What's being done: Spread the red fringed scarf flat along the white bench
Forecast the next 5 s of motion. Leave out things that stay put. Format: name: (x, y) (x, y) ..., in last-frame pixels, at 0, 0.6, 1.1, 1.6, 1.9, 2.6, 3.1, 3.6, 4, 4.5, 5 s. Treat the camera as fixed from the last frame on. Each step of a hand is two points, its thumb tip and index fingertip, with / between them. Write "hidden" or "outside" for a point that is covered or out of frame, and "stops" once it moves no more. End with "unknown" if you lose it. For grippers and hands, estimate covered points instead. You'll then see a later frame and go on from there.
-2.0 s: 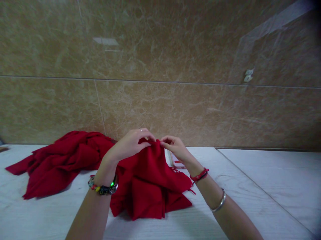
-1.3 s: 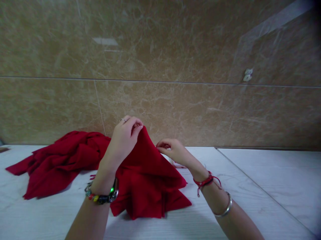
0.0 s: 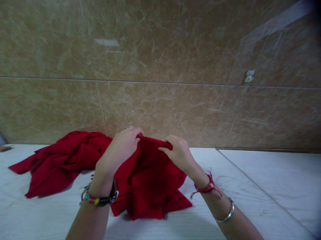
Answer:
red fringed scarf: (148, 177) (148, 180) (148, 180) (147, 179) (148, 181) (149, 179) (149, 179) (147, 178) (147, 177) (142, 178) (142, 172)
left hand: (141, 138)/(146, 138) (141, 149)/(145, 141) (139, 140)/(146, 142) (142, 135)/(147, 136) (150, 146)/(157, 137) (151, 138)/(154, 137) (161, 139)/(160, 135) (151, 129)/(151, 130) (150, 129)/(150, 131) (137, 125)/(136, 127) (124, 122)/(124, 125)
right hand: (160, 147)/(162, 148) (169, 147)/(163, 148) (167, 149)/(161, 150) (167, 144)/(164, 144) (169, 142)/(164, 141) (168, 139)/(166, 140) (168, 139)/(166, 140) (162, 145)/(159, 147) (165, 143)/(162, 143) (170, 138)/(167, 135) (166, 146)/(164, 146)

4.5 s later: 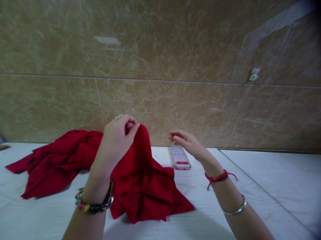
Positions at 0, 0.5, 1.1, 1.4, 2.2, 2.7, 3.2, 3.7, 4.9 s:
red fringed scarf: (142, 181) (142, 174) (148, 191) (148, 193) (150, 185) (153, 174) (155, 179) (155, 181) (153, 173)
left hand: (137, 124)/(136, 126) (123, 121)/(123, 124) (165, 171)/(168, 163) (160, 167)/(161, 168) (144, 153)/(145, 155) (130, 148)/(131, 146) (147, 157)/(152, 149) (147, 161)/(152, 159) (118, 140)/(119, 144)
right hand: (172, 138)/(168, 135) (167, 146)/(164, 147) (173, 171)/(167, 168) (172, 171)/(169, 170) (177, 182)/(177, 176) (208, 157)/(200, 150) (189, 168)/(189, 168) (193, 158)/(193, 156) (203, 150)/(203, 149)

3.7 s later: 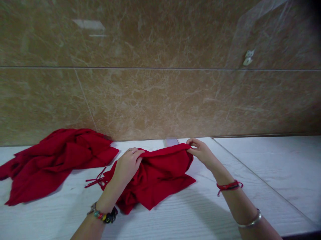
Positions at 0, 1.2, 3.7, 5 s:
red fringed scarf: (149, 175) (146, 167) (146, 175) (143, 159)
left hand: (140, 156)/(145, 154) (107, 137)/(109, 142) (102, 138)/(100, 135) (119, 111)/(118, 113)
right hand: (186, 150)/(187, 147) (197, 140)/(196, 140) (188, 151)/(189, 154) (194, 141)/(187, 139)

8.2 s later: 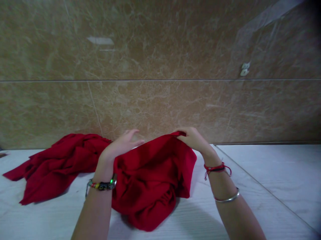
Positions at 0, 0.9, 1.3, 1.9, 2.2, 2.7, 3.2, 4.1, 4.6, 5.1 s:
red fringed scarf: (153, 180) (147, 174) (130, 164) (141, 192) (139, 183) (144, 171) (144, 186) (151, 166) (150, 190) (117, 188)
left hand: (150, 145)/(148, 135) (137, 123)/(135, 128) (46, 113)/(58, 107) (151, 151)/(155, 152) (136, 136)/(138, 138) (126, 127)/(126, 129) (151, 135)/(150, 138) (121, 129)/(121, 133) (146, 205)/(147, 168) unknown
right hand: (177, 136)/(171, 137) (174, 136)/(169, 134) (195, 132)/(188, 129) (148, 164)/(140, 153) (158, 147)/(160, 147) (205, 114)/(202, 116) (148, 155)/(144, 142) (206, 118)/(202, 117) (176, 172)/(168, 164) (164, 181)/(151, 175)

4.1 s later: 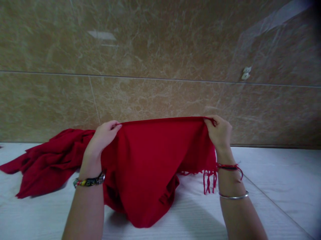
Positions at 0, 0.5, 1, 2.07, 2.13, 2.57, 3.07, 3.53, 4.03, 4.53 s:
red fringed scarf: (150, 163) (147, 187) (116, 184) (132, 179) (133, 178) (137, 176) (162, 169) (156, 184) (151, 194) (151, 194)
left hand: (121, 126)/(122, 130) (144, 201)/(145, 165) unknown
right hand: (207, 118)/(202, 118) (174, 170)/(167, 162) (162, 178)/(150, 172) (204, 153)/(199, 153) (206, 158)/(202, 158) (233, 140)/(229, 144) (244, 108)/(242, 112) (200, 147)/(200, 148) (195, 144)/(194, 143) (193, 162)/(190, 155)

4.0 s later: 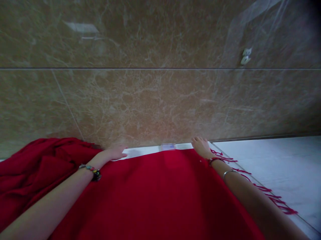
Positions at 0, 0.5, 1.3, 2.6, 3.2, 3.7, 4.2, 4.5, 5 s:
left hand: (127, 156)/(128, 151) (157, 175)/(153, 164) (153, 167)/(149, 157) (156, 167)/(152, 159) stops
right hand: (193, 143)/(192, 142) (192, 164)/(189, 157) unknown

